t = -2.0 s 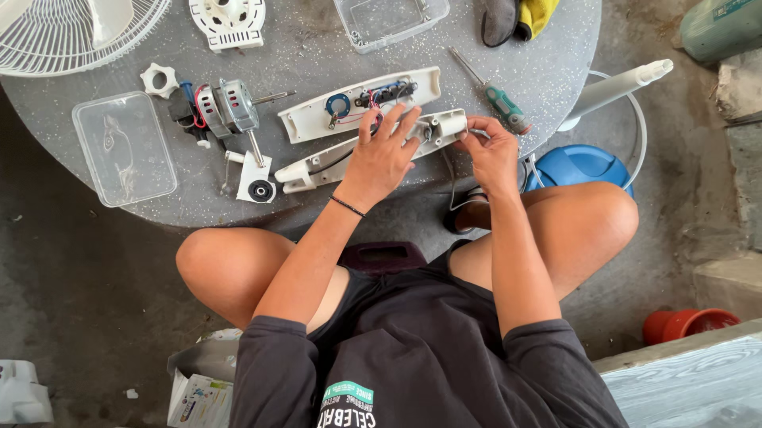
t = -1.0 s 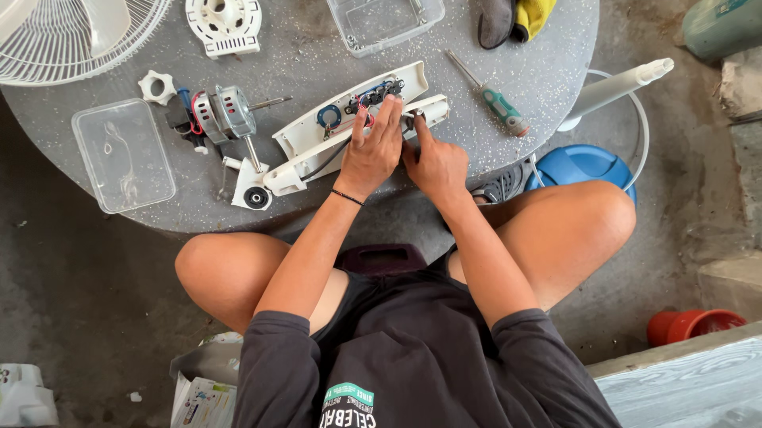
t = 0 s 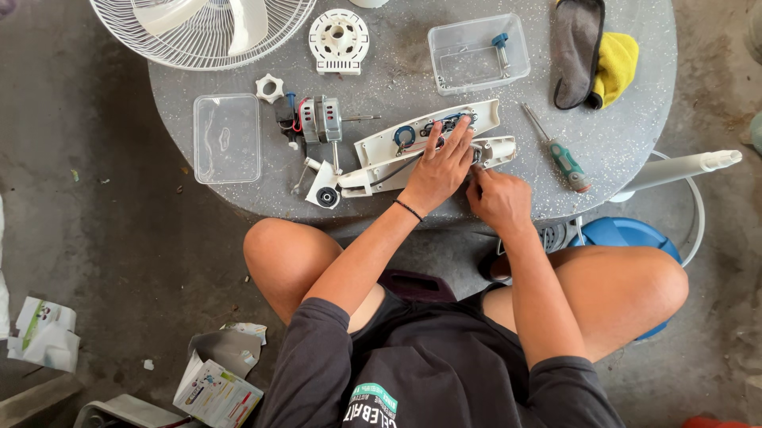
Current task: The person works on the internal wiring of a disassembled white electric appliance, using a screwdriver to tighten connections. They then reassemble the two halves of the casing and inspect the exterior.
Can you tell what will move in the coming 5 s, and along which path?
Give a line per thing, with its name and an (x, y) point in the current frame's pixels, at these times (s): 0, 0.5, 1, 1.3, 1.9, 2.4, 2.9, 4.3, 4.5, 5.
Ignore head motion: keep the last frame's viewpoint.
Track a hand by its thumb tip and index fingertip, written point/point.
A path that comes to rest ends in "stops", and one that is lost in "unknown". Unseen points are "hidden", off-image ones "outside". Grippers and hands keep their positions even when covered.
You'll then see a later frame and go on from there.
gray power cord: (475, 174) (502, 215) (508, 210) (508, 205) (498, 197) stops
left hand: (464, 159)/(464, 146) (464, 165)/(466, 154) (463, 173)/(471, 160) (455, 179)/(460, 172) (459, 187)/(466, 169) (460, 186)/(468, 174) (462, 186)/(466, 176) (473, 190)/(473, 175) (476, 182)/(475, 177) (469, 179)/(473, 176)
right hand: (475, 180)/(472, 168) (499, 176)/(496, 168) (499, 179)/(498, 170) (502, 174)/(501, 162) (495, 175)/(495, 167) (483, 167)/(483, 163) (484, 164)/(485, 163) (489, 181)/(480, 172) (488, 182)/(481, 173) (497, 186)/(484, 174)

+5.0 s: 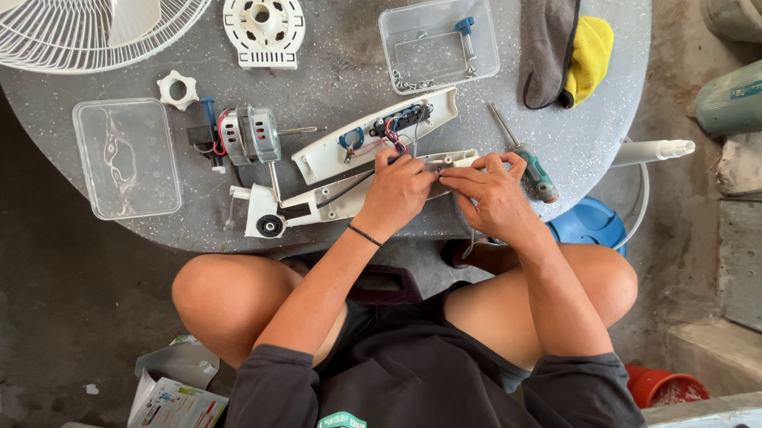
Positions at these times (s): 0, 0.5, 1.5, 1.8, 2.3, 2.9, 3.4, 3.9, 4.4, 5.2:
green-handled screwdriver: (524, 155) (524, 155) (524, 155) (524, 155) (524, 155) (525, 155) (526, 155) (418, 121) (366, 112) (467, 141)
left hand: (428, 183)/(433, 180) (427, 180)/(430, 181) (435, 180)/(438, 159) (434, 180)/(433, 158) (435, 179)/(429, 156) (438, 176)/(432, 165) (442, 178)/(439, 161) stops
right hand: (459, 195)/(445, 183) (466, 203)/(446, 188) (465, 180)/(460, 164) (466, 179)/(464, 165) (469, 141)/(465, 130) (384, 26)/(382, 16) (534, 177)/(554, 163) (455, 143)/(464, 122) (397, 126)/(402, 108) (507, 154)/(519, 139)

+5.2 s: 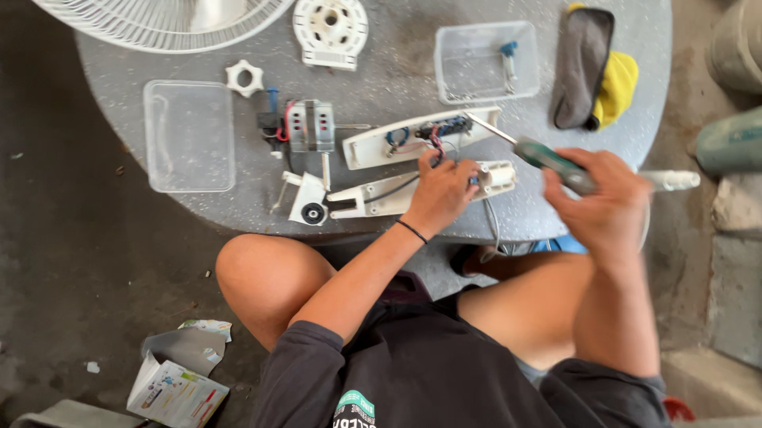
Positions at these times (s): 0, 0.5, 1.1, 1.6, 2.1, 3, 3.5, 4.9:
green-handled screwdriver: (529, 151) (542, 209) (530, 204) (528, 202) (538, 209) (534, 225) (534, 229) (545, 241)
left hand: (476, 188)/(475, 171) (476, 185)/(473, 174) (474, 186)/(472, 169) (474, 186)/(472, 170) (476, 187)/(477, 174) (487, 201)/(489, 182) (481, 198)/(488, 192) (484, 216)/(493, 207)
right hand: (550, 170)/(563, 157) (570, 227)/(577, 210) (553, 221)/(563, 205) (553, 218)/(561, 201) (564, 227)/(571, 213) (560, 245)/(566, 232) (561, 249)/(566, 234) (573, 265)/(590, 255)

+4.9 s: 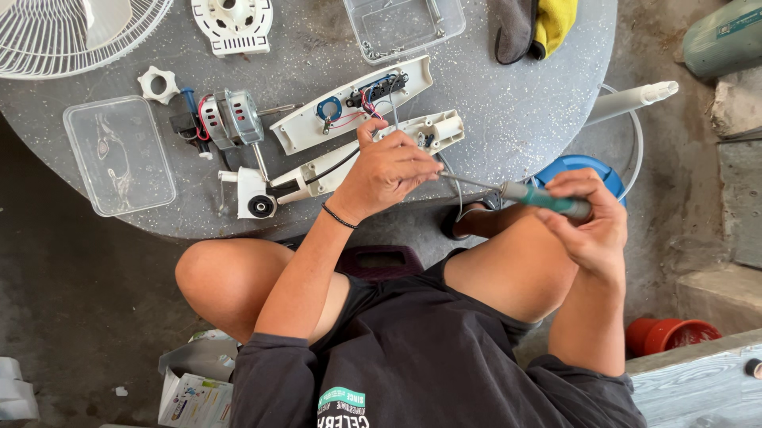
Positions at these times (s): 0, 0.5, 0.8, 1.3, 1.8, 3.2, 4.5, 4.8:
white casing half with fork end: (363, 157) (366, 156) (372, 155) (378, 156) (381, 155) (381, 150) (368, 163) (367, 165)
green-handled screwdriver: (514, 191) (545, 166) (536, 168) (530, 171) (537, 171) (542, 171) (532, 174) (517, 176)
left hand: (435, 181)/(441, 169) (424, 149)/(426, 141) (427, 148)/(427, 142) (432, 153)/(438, 140) (440, 145)/(433, 141) (436, 147)/(436, 142) (433, 159)/(431, 140) (431, 166)/(433, 147)
right hand: (541, 212)/(555, 198) (568, 188)/(588, 179) (559, 192)/(579, 182) (550, 195)/(571, 183) (558, 197)/(577, 186) (565, 197)/(583, 187) (554, 199)/(573, 188) (541, 200)/(558, 189)

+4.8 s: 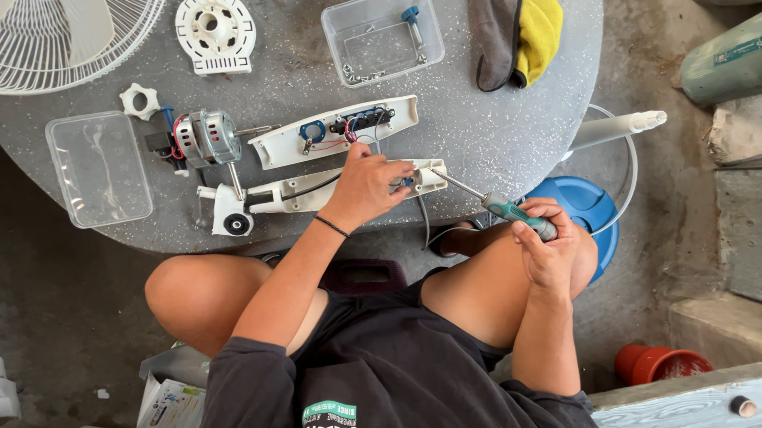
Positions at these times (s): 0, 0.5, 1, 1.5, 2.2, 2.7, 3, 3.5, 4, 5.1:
green-handled screwdriver: (493, 202) (495, 202) (483, 201) (461, 200) (431, 194) (432, 191) (431, 191) (430, 189) (432, 188) (437, 178)
right hand: (516, 226)/(533, 216) (516, 226)/(533, 215) (507, 222)/(519, 210) (485, 215)/(493, 203) (443, 210)/(442, 192) (448, 205)/(449, 187) (447, 205)/(449, 188) (445, 203)/(446, 184) (448, 200)/(453, 181) (451, 185)/(457, 164)

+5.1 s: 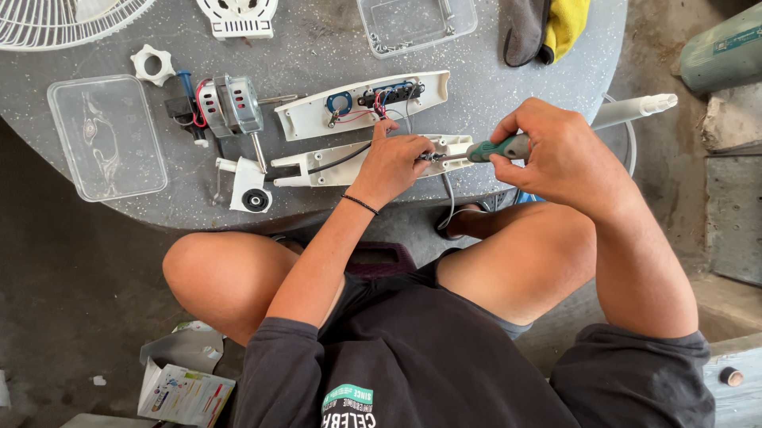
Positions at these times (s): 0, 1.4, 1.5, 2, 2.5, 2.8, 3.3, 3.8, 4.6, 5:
green-handled screwdriver: (479, 152) (523, 192) (523, 196) (520, 204) (521, 208) (518, 209) (527, 204) (541, 206) (526, 159) (517, 137)
small blue cord clamp: (429, 157) (439, 146) (438, 149) (442, 153) (445, 153) (449, 150) (435, 143) (448, 141) (425, 165) hidden
left hand: (428, 162)/(428, 152) (432, 156)/(435, 138) (431, 159)/(434, 145) (435, 158)/(438, 152) (442, 159)/(442, 151) (445, 157)/(447, 151) (429, 140)/(440, 128) (448, 149)/(456, 133) (423, 173)/(426, 158) (426, 173)/(430, 157)
right hand: (493, 159)/(500, 138) (547, 209)/(570, 205) (546, 215)/(568, 210) (543, 223)/(564, 220) (537, 229)/(565, 231) (532, 232)/(561, 236) (542, 227)/(570, 227) (557, 228)/(582, 227) (538, 180)/(551, 172) (521, 153)/(538, 148)

